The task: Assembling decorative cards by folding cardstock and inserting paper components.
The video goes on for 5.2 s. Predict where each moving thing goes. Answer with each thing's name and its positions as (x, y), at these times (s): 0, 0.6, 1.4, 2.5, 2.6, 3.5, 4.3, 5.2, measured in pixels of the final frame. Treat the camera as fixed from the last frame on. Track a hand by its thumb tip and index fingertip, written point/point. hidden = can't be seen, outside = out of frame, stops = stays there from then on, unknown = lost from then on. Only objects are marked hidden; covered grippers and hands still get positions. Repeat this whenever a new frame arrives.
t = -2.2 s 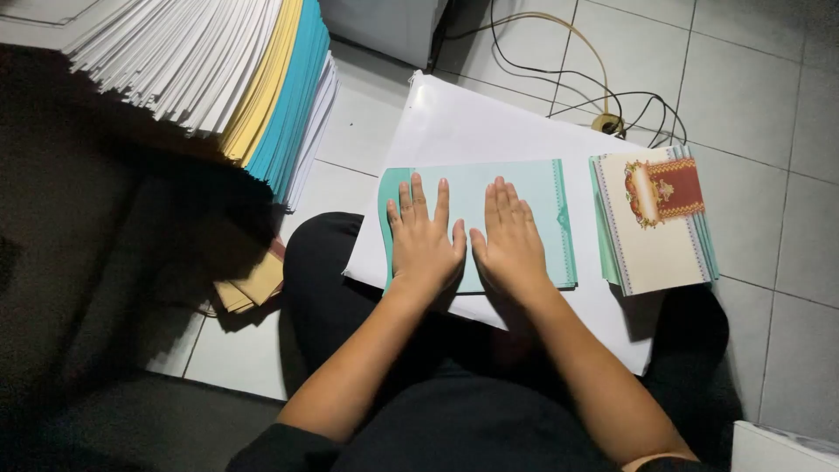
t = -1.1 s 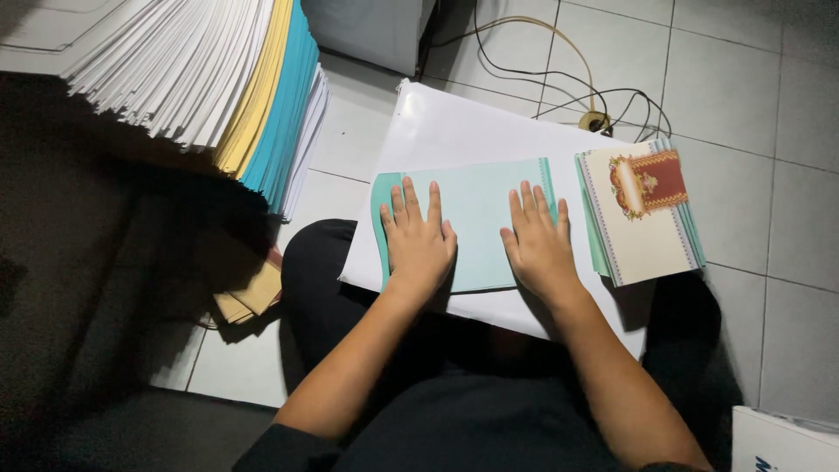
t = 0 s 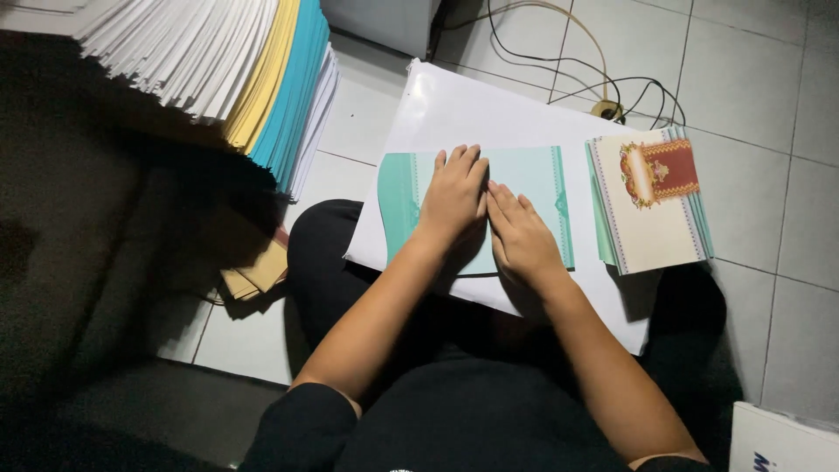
folding cream and mint card with red ornament: (648, 202) (648, 202) (648, 202) (634, 174) (592, 174) (478, 231) (487, 213) (488, 212)
left hand: (484, 187)/(486, 160) (427, 211)/(396, 179) (429, 204)/(411, 176) (420, 219)/(432, 211) (421, 212)/(433, 208) (474, 233)/(474, 226) (431, 215)/(425, 217) (435, 213)/(423, 216)
right hand: (492, 230)/(485, 195) (487, 226)/(534, 189) (468, 239)/(474, 198) (651, 207)/(648, 217) (637, 203)/(627, 219) (496, 254)/(494, 302) (547, 231)/(555, 237) (467, 217)/(478, 176)

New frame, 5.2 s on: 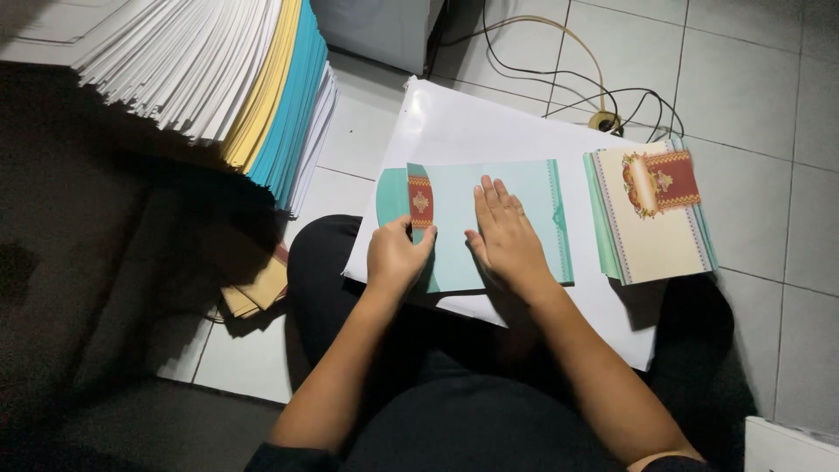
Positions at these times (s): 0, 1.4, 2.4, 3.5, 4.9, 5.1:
left hand: (434, 228)/(422, 231) (404, 201)/(401, 187) (456, 230)/(438, 186) (456, 222)/(429, 176) (457, 225)/(439, 185) (459, 250)/(455, 211)
right hand: (466, 231)/(477, 189) (449, 298)/(439, 226) (458, 217)/(465, 178) (467, 234)/(468, 194) (480, 237)/(480, 198) (479, 236)/(479, 196)

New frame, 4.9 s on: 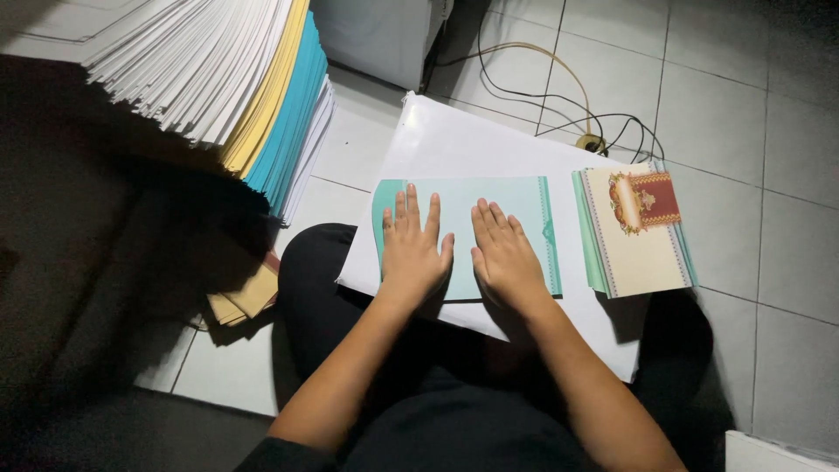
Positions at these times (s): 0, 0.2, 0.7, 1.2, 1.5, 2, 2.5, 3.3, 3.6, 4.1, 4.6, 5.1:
folding cream and mint card with red ornament: (636, 228) (636, 228) (636, 228) (636, 228) (636, 228) (636, 228) (636, 228) (615, 217) (488, 243) (467, 251) (483, 237) (479, 238)
left hand: (451, 236)/(434, 196) (452, 261)/(449, 223) (441, 206)/(419, 173) (440, 204)/(416, 172) (441, 206)/(417, 172) (439, 208)/(417, 176) (437, 228)/(424, 197) (441, 233)/(438, 209) (450, 244)/(468, 241) (449, 247)/(455, 256) (416, 235)/(416, 243) (411, 235)/(410, 242)
right hand: (472, 249)/(473, 211) (471, 248)/(472, 209) (462, 231)/(466, 194) (497, 243)/(518, 207) (464, 239)/(468, 201) (470, 250)/(478, 212) (582, 224)/(595, 215) (658, 236)/(645, 236) (534, 234)/(527, 234) (472, 281)/(485, 229) (533, 273)/(565, 232) (472, 252)/(481, 215)

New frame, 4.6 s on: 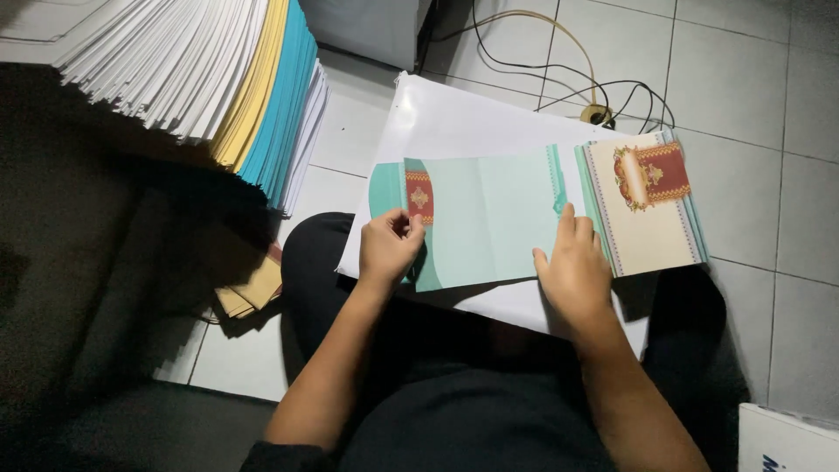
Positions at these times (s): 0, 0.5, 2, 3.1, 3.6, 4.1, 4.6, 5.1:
folding cream and mint card with red ornament: (485, 219) (481, 221) (473, 221) stops
left hand: (417, 220)/(417, 229) (412, 220)/(412, 228) (398, 239)/(389, 216) (415, 218)/(412, 190) (405, 203)/(409, 175) (443, 211)/(413, 174) (439, 206)/(411, 171) (449, 209)/(417, 172)
right hand: (538, 254)/(570, 210) (474, 235)/(483, 196) (470, 231)/(473, 187) (464, 273)/(466, 207) (454, 291)/(453, 220) (449, 246)/(465, 199) (497, 217)/(510, 179) (469, 198)/(471, 161)

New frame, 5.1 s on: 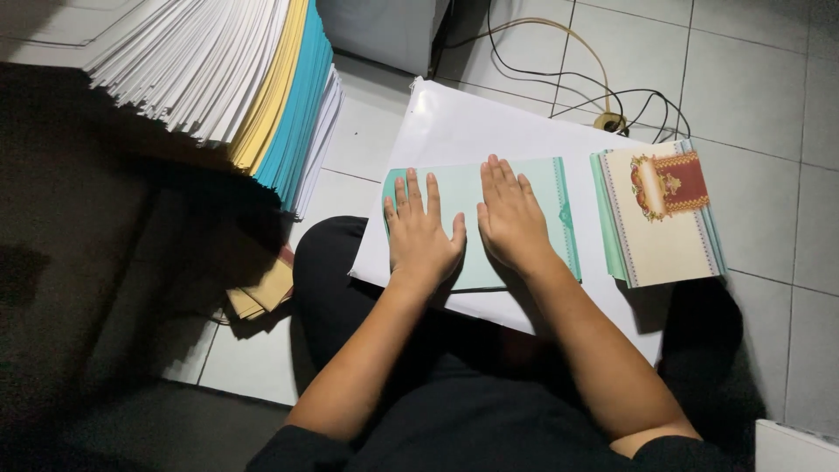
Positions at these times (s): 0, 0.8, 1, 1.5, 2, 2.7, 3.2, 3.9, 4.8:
stack of opened mint-green cards: (480, 226) (480, 226) (480, 226) (480, 226) (480, 226) (466, 227) (503, 222) (482, 225) (398, 206)
folding cream and mint card with red ornament: (480, 226) (480, 226) (480, 226) (480, 226) (480, 226) (468, 225) (506, 218) (484, 223) (480, 225)
left hand: (461, 216)/(429, 179) (440, 245)/(433, 207) (443, 236)/(424, 198) (447, 216)/(419, 178) (416, 210)/(394, 182) (366, 225)/(360, 196) (407, 228)/(404, 212) (444, 235)/(422, 193) (477, 238)/(446, 195)
right hand: (481, 205)/(484, 168) (469, 203)/(476, 166) (477, 223)/(482, 185) (473, 215)/(479, 178) (516, 242)/(552, 207) (562, 226)/(555, 206) (614, 216)/(604, 213) (557, 213)/(565, 201) (498, 217)/(479, 185)

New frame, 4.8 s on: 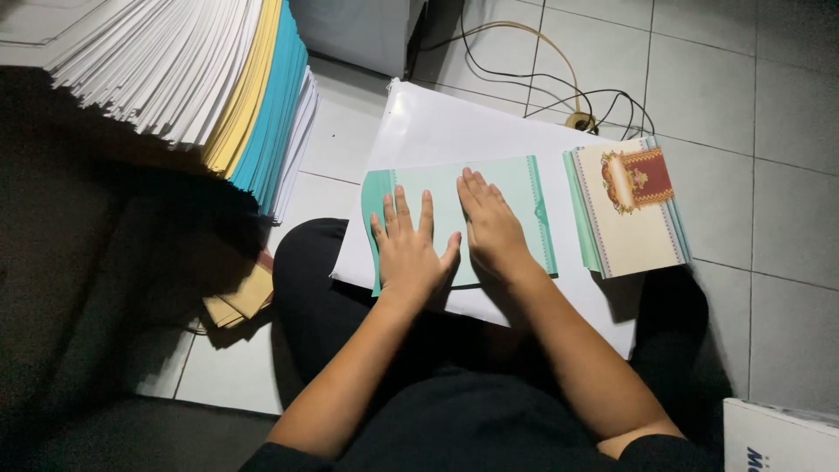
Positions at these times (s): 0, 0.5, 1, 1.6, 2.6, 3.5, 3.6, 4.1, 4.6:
folding cream and mint card with red ornament: (629, 207) (629, 207) (645, 180) (462, 238) (475, 226) (470, 225) (471, 224) (469, 223) (457, 223)
left hand: (458, 236)/(426, 195) (443, 234)/(422, 200) (434, 234)/(420, 206) (441, 241)/(448, 248) (409, 226)/(409, 236) (408, 225)/(408, 236) (409, 225)/(406, 237) (402, 242)/(380, 217) (401, 207)/(402, 194)
right hand: (477, 215)/(458, 184) (576, 220)/(607, 210) (654, 207)/(653, 220) (495, 230)/(507, 223) (537, 237)/(556, 199) (454, 228)/(460, 193) (453, 229)/(457, 192) (452, 232)/(456, 191) (454, 239)/(454, 202)

